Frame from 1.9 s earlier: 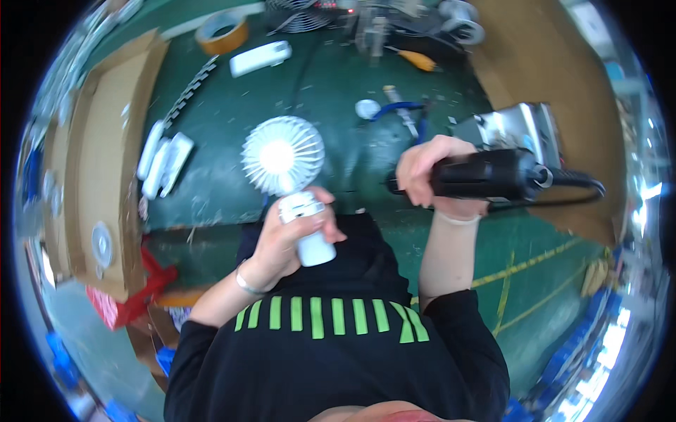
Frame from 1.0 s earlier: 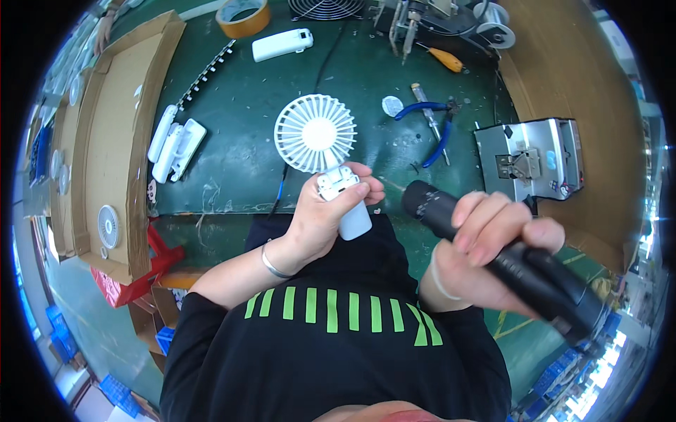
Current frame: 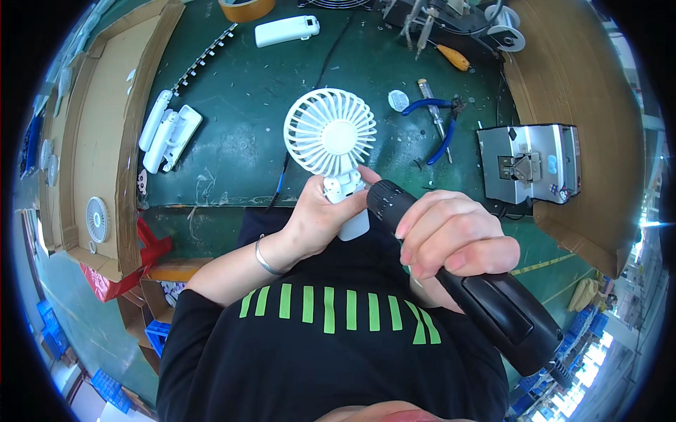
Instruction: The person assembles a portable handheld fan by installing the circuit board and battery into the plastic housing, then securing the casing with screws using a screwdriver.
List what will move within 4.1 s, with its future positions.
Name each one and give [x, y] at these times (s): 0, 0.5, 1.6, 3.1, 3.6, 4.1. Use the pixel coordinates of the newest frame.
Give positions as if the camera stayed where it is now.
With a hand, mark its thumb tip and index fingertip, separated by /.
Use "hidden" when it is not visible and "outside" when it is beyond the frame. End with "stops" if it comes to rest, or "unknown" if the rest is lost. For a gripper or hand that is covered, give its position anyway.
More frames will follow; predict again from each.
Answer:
white handheld fan: [338, 162] [329, 161] [340, 156] outside outside outside
black electric screwdriver: [465, 272] [580, 229] [468, 242] [464, 222] [446, 250] [448, 239]
shallow cardboard tray: [106, 137] [106, 137] [106, 137] [106, 137] [106, 137] [72, 176]
left hand: [370, 195]/[376, 181] [364, 181]/[366, 171] [373, 178]/[374, 169] [181, 2]/outside [73, 226]/[57, 224] [96, 240]/[106, 225]
right hand: [451, 287]/[451, 265] [601, 306]/[604, 187] [546, 321]/[502, 210] [470, 265]/[440, 180] [416, 227]/[425, 211] [474, 286]/[432, 199]

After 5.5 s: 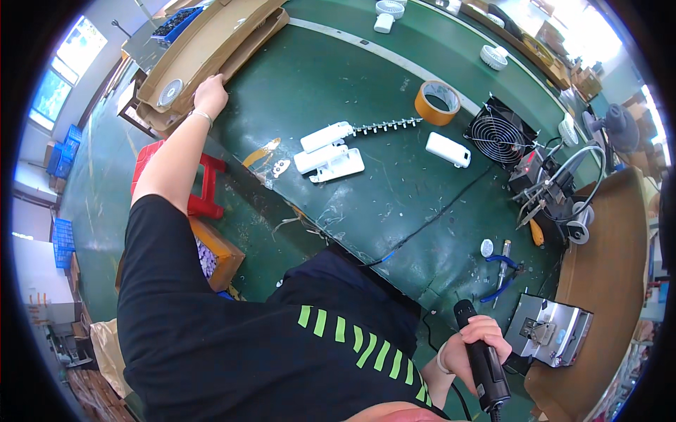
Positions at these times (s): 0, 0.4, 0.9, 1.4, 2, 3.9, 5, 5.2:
black electric screwdriver: [482, 357] [481, 357] [479, 358] [481, 355] [481, 352] [500, 294] [494, 345] [491, 341]
shallow cardboard tray: [211, 53] [255, 69] [264, 55] [200, 56] [207, 62] stops
shallow cardboard tray: [248, 50] [320, 76] [273, 98] stops
bunch of white plastic handle shells: [328, 153] [328, 153] [328, 153] [328, 153] [342, 145] hidden hidden hidden
left hand: [220, 87]/[223, 81] [289, 130]/[294, 121] [228, 128]/[230, 118] [183, 95]/[180, 96] [342, 170]/[337, 124] [233, 279]/[233, 270] [314, 103]/[290, 108] [318, 46]/[302, 50]

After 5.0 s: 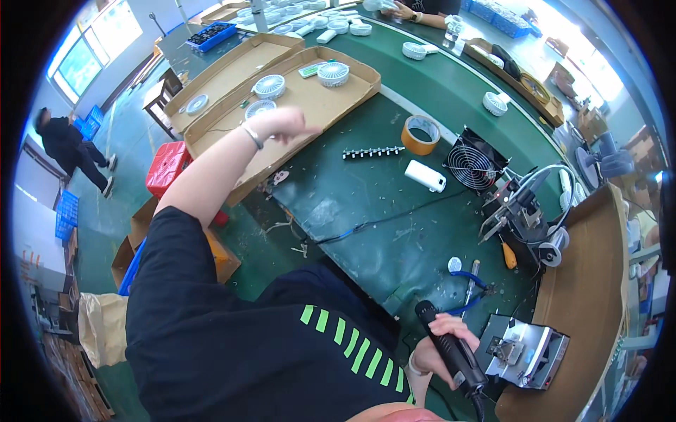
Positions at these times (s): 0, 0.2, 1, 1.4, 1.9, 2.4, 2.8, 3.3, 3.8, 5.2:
black electric screwdriver: [450, 347] [447, 347] [482, 355] [484, 315] stops
round white fan head: [333, 73] [332, 75] [344, 81] [438, 209] [427, 222] [442, 222] [429, 218] [408, 224] [418, 228] [407, 268]
white handle shell with green battery: [312, 70] [321, 74] [367, 100] [465, 262] [411, 292] [424, 292] [419, 295] [415, 289] [444, 281] [427, 289]
small green circuit board: hidden hidden hidden hidden [428, 280] [429, 287] [428, 284] [419, 277] [417, 287] [415, 273]
left hand: [314, 127]/[295, 129] [326, 78]/[312, 80] [328, 75]/[332, 72] [387, 205]/[399, 190] [387, 212]/[395, 199] [398, 220]/[411, 202] [394, 216]/[404, 204] [384, 223]/[390, 216] [400, 278]/[412, 270] [411, 271]/[408, 272]
right hand: [453, 390]/[459, 330] [437, 342]/[457, 326] [486, 360]/[485, 344] [450, 310]/[467, 287] [415, 283]/[429, 273] [426, 292]/[437, 281] [422, 290]/[435, 279] [413, 285]/[424, 274] [418, 291]/[424, 280] [418, 287]/[428, 282]

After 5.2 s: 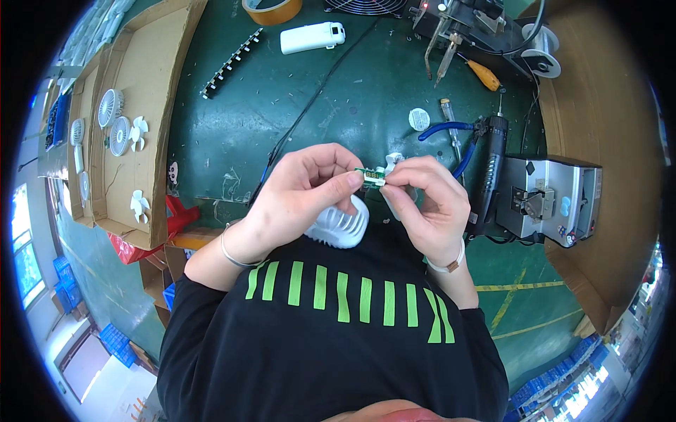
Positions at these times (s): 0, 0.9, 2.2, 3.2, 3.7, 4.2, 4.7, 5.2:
round white fan head: [338, 219] [341, 215] [274, 227] [356, 202] [348, 217] [197, 134] [209, 144] [209, 144]
white handle shell with green battery: [399, 185] [390, 184] [390, 169] [332, 118] [332, 118] [332, 118] [326, 131] [321, 161]
small green circuit board: [371, 176] [372, 176] [289, 166] [405, 168] [392, 172] [325, 163] [265, 157] [265, 157]
strip of green circuit boards: [231, 63] [231, 63] [231, 63] [231, 63] [231, 63] [231, 63] [250, 45] [284, 134]
left hand: [361, 183]/[361, 180] [372, 186]/[365, 183] [291, 172]/[299, 172] [382, 183]/[380, 176] [370, 176]/[368, 175] [230, 119]/[224, 120] [251, 51]/[240, 43] [297, 134]/[304, 118]
right hand: [386, 189]/[394, 179] [374, 196]/[379, 171] [396, 166]/[397, 163] [415, 163]/[416, 161] [406, 165]/[403, 164] [378, 177]/[380, 175] [326, 109]/[332, 100] [337, 150]/[338, 145]

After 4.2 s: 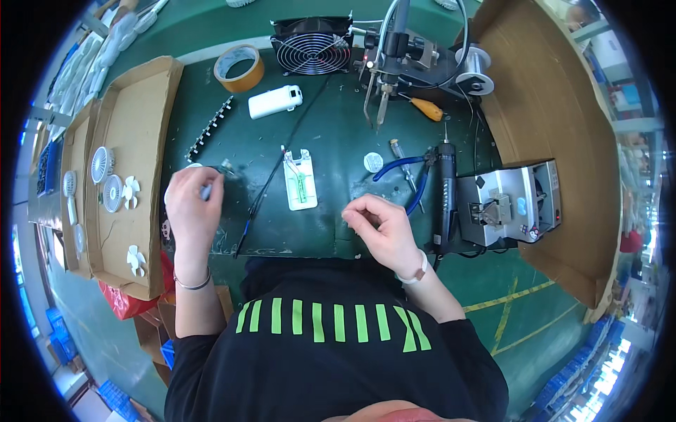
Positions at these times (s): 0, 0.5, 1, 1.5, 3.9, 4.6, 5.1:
round white fan head: [190, 188] [201, 196] stops
white handle shell with green battery: [300, 180] [301, 180] [300, 207] [330, 207] hidden [355, 188] [342, 196]
small green circuit board: [301, 209] [250, 207] stops
strip of green circuit boards: [209, 129] [230, 105] [264, 187] [298, 166] [320, 221] [251, 121] [224, 131]
small green circuit board: hidden hidden hidden hidden [335, 210] [330, 189] [303, 191]
left hand: [217, 175]/[213, 175] [231, 111]/[222, 103] [274, 186]/[280, 172] [239, 153]/[274, 150] [331, 240]/[322, 205] [258, 138]/[249, 104] [225, 220]/[222, 215]
right hand: [348, 217]/[349, 215] [298, 162]/[302, 153] [308, 197]/[309, 193] [344, 203]/[345, 200] [340, 222]/[340, 211] [336, 200]/[342, 193] [321, 197]/[319, 181]

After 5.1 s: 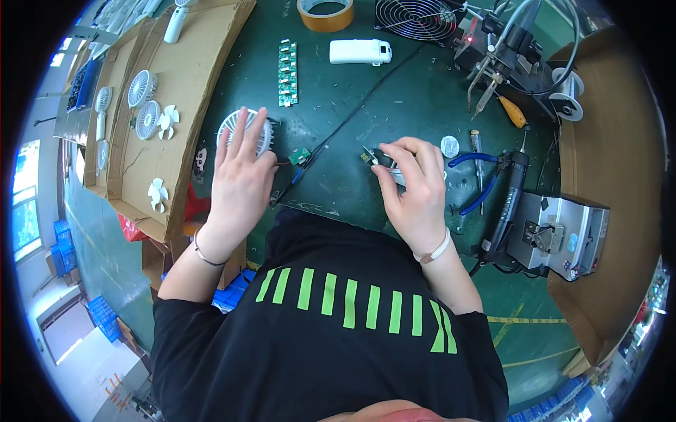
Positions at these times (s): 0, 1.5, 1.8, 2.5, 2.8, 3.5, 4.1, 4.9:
round white fan head: [245, 135] [438, 183] [442, 176] [446, 170] [447, 170] [339, 183] [336, 200] [440, 175]
white handle shell with green battery: [407, 173] hidden hidden hidden hidden [419, 173] [424, 180] [454, 148]
small green circuit board: [300, 157] [461, 139] [462, 131] [468, 127] [475, 124] [486, 127] [494, 123] [494, 123]
small green circuit board: [369, 157] hidden hidden hidden hidden [373, 155] [389, 161] [476, 134]
left hand: [270, 167]/[268, 162] [450, 132]/[451, 136] [453, 120]/[452, 126] [458, 114]/[459, 122] [459, 115]/[460, 121] [342, 117]/[341, 130] [344, 142]/[345, 148] [453, 126]/[453, 132]
right hand: [385, 168]/[389, 151] [467, 147]/[472, 137] [469, 141]/[475, 131] [475, 137]/[482, 128] [484, 135]/[490, 126] [487, 146]/[497, 134] [394, 173]/[394, 153] [473, 145]/[484, 130]

